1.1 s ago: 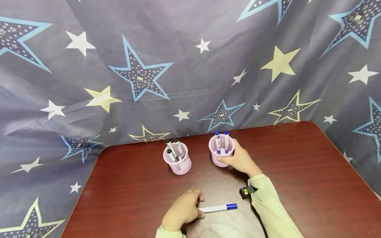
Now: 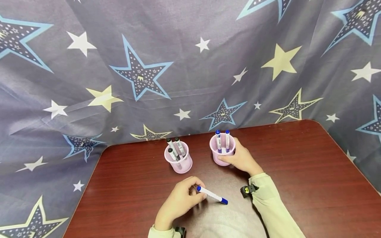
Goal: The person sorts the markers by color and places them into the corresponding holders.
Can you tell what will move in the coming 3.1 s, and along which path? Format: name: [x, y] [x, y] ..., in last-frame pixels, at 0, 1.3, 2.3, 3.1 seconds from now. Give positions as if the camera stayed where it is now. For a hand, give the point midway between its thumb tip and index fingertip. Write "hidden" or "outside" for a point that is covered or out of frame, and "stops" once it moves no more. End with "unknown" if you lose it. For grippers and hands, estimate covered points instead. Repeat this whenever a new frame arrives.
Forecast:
white marker with blue cap: [213, 195] [218, 139] [224, 146] [222, 143]
left hand: [200, 192] [211, 132] [218, 141] [215, 135]

